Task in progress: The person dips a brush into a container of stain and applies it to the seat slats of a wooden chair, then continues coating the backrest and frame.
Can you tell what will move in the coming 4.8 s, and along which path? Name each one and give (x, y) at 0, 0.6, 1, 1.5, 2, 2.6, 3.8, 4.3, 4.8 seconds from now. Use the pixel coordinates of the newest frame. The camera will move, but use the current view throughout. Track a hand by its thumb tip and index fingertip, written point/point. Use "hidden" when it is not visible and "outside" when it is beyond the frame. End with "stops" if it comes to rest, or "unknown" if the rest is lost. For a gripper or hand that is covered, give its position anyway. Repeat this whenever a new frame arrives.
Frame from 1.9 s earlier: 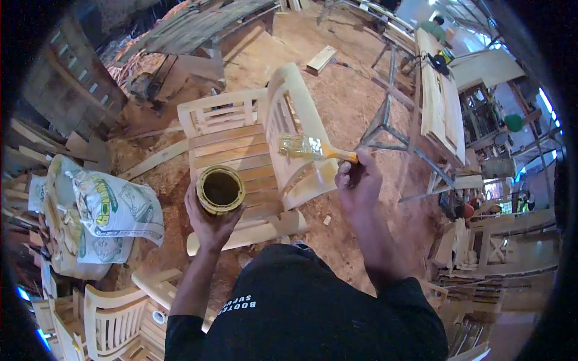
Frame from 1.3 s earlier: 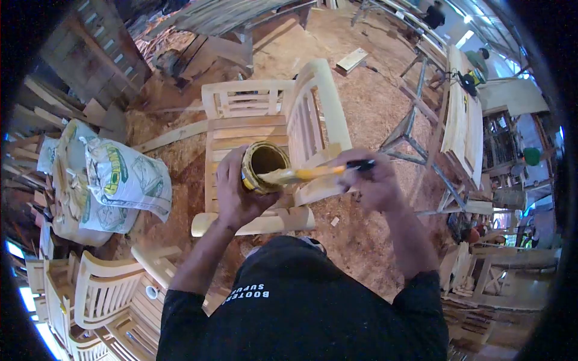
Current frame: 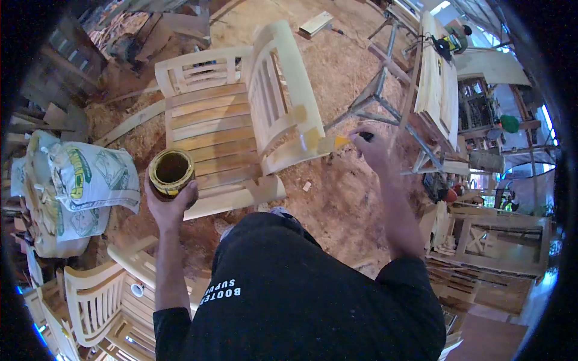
open yellow can of wood stain: (172, 172) (181, 169) (185, 170) (185, 169) (195, 158) (193, 161) (183, 176) (180, 179) (173, 184)
paintbrush with orange and black handle: (338, 142) (333, 145) (328, 139) (328, 135) (333, 123) (334, 130) (306, 144) (297, 88) (310, 118)
left hand: (193, 184)/(156, 164) (201, 183)/(168, 160) (205, 184)/(170, 159) (205, 183)/(169, 160) (215, 174)/(179, 148) (214, 175)/(179, 153) (204, 188)/(167, 170) (200, 189)/(164, 172) (193, 194)/(158, 179)
right hand: (354, 137)/(351, 135) (344, 143)/(342, 141) (336, 132)/(336, 127) (340, 141)/(337, 135) (344, 116)/(344, 112) (347, 135)/(347, 128) (317, 155)/(312, 151) (297, 81)/(296, 76) (318, 113)/(318, 107)

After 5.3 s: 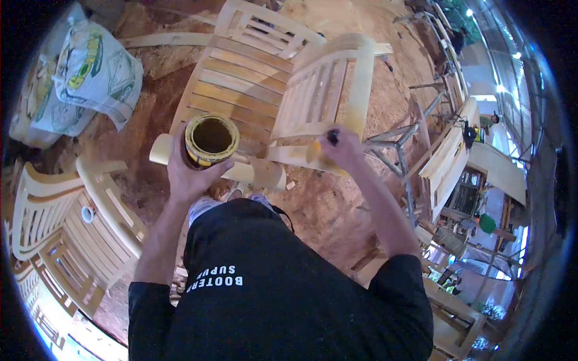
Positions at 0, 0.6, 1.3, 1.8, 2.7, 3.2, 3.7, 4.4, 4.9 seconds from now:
open yellow can of wood stain: (211, 140) (160, 160) (194, 140) (174, 147) (215, 141) (244, 149) (297, 172) (306, 185) (309, 176)
paintbrush with orange and black handle: (319, 144) (284, 151) (359, 172) (280, 163) (386, 194) (374, 191) (394, 187) (383, 117) (379, 158)
left hand: (230, 162)/(195, 122) (179, 174)/(143, 150) (208, 160)/(178, 123) (192, 167)/(160, 132) (227, 170)/(206, 121) (250, 177)/(239, 126) (301, 196)/(293, 153) (314, 207)/(298, 168) (314, 199)/(302, 160)
right hand: (321, 138)/(329, 134) (283, 151)/(289, 147) (362, 169)/(368, 168) (280, 163)/(284, 160) (395, 198)/(390, 198) (384, 200)/(381, 202) (400, 192)/(395, 188) (392, 116)/(383, 120) (390, 156)/(383, 162)

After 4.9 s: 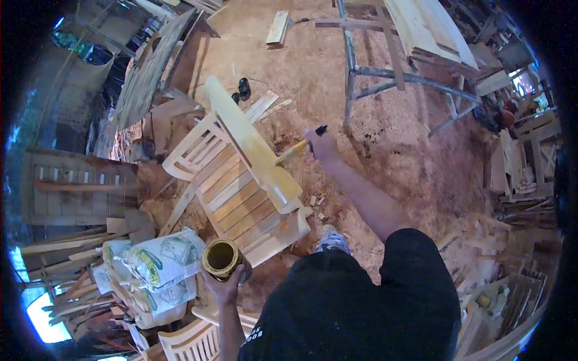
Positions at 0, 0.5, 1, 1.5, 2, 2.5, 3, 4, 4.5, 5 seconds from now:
open yellow can of wood stain: (221, 259) (223, 264) (225, 262) (225, 261) (228, 255) (232, 257) (232, 257) (236, 256) (241, 252) (240, 254)
paintbrush with orange and black handle: (298, 147) (286, 136) (249, 117) (284, 147) (307, 167) (283, 148) (310, 171) (324, 190) (296, 188) (328, 187)
left hand: (240, 267)/(210, 255) (243, 272)/(211, 260) (244, 269)/(214, 258) (244, 268)/(215, 256) (247, 263)/(217, 249) (250, 266)/(219, 251) (253, 266)/(221, 249) stops
right hand: (304, 129)/(307, 142) (294, 125)/(295, 132) (245, 116)/(251, 114) (291, 137)/(295, 142) (319, 156)/(319, 164) (277, 147)/(284, 146) (322, 159)/(322, 169) (335, 177)/(336, 184) (297, 181)/(300, 183) (351, 197)/(341, 192)

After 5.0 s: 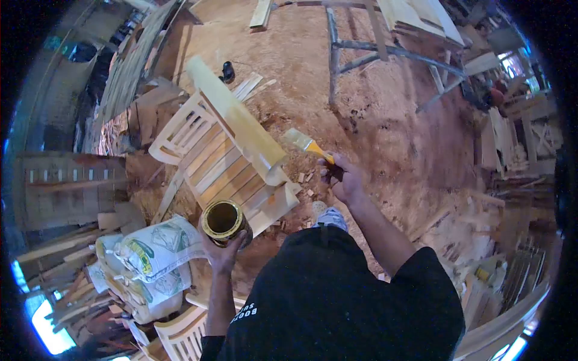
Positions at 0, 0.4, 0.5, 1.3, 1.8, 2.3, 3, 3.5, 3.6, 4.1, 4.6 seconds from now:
open yellow can of wood stain: (224, 221) (212, 230) (209, 234) (201, 242) (207, 237) (205, 236) (202, 238) (200, 238) (200, 237) (203, 236) (190, 250)
paintbrush with orange and black handle: (312, 147) (301, 168) (302, 171) (307, 186) (291, 170) (313, 191) (291, 152) (249, 196) (258, 174) (309, 149) (312, 184)
left hand: (241, 233)/(208, 215) (231, 246)/(199, 222) (227, 250)/(197, 226) (218, 258)/(190, 232) (225, 253)/(197, 229) (222, 250)/(193, 228) (220, 252)/(191, 230) (216, 251)/(188, 230) (217, 251)/(189, 230) (220, 250)/(191, 228) (212, 260)/(169, 243)
right hand: (336, 156)/(326, 153) (314, 181)/(307, 180) (313, 179)/(308, 180) (312, 197)/(309, 200) (294, 185)/(302, 177) (317, 204)/(318, 197) (297, 148)/(304, 144) (247, 207)/(248, 199) (258, 179)/(262, 175) (321, 140)/(323, 148) (336, 179)/(332, 185)

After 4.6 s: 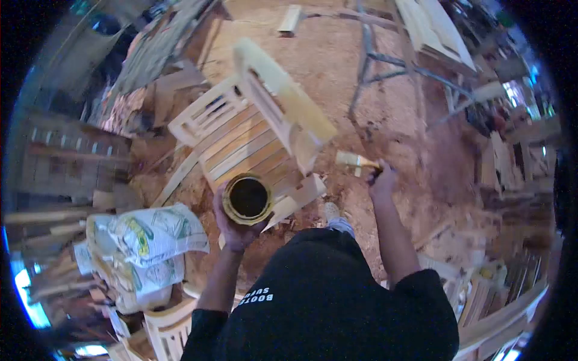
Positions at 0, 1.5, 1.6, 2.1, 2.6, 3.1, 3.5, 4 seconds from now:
open yellow can of wood stain: (247, 199) (133, 239) (139, 239) (163, 238) (167, 223) (199, 213) (231, 217) (234, 219)
paintbrush with orange and black handle: (359, 162) (145, 289) (131, 294) (168, 254) (165, 220) (308, 170) (340, 182) (364, 146)
left hand: (270, 216)/(224, 188) (166, 241)/(106, 242) (172, 241)/(109, 239) (190, 246)/(133, 230) (193, 236)/(144, 212) (223, 229)/(183, 205) (246, 231)/(218, 207) (248, 236)/(220, 206)
right hand: (382, 158)/(378, 163) (179, 326)/(152, 303) (159, 305)/(127, 303) (185, 253)/(158, 252) (185, 215)/(169, 200) (339, 165)/(327, 169) (359, 188)/(354, 188) (377, 155)/(372, 155)

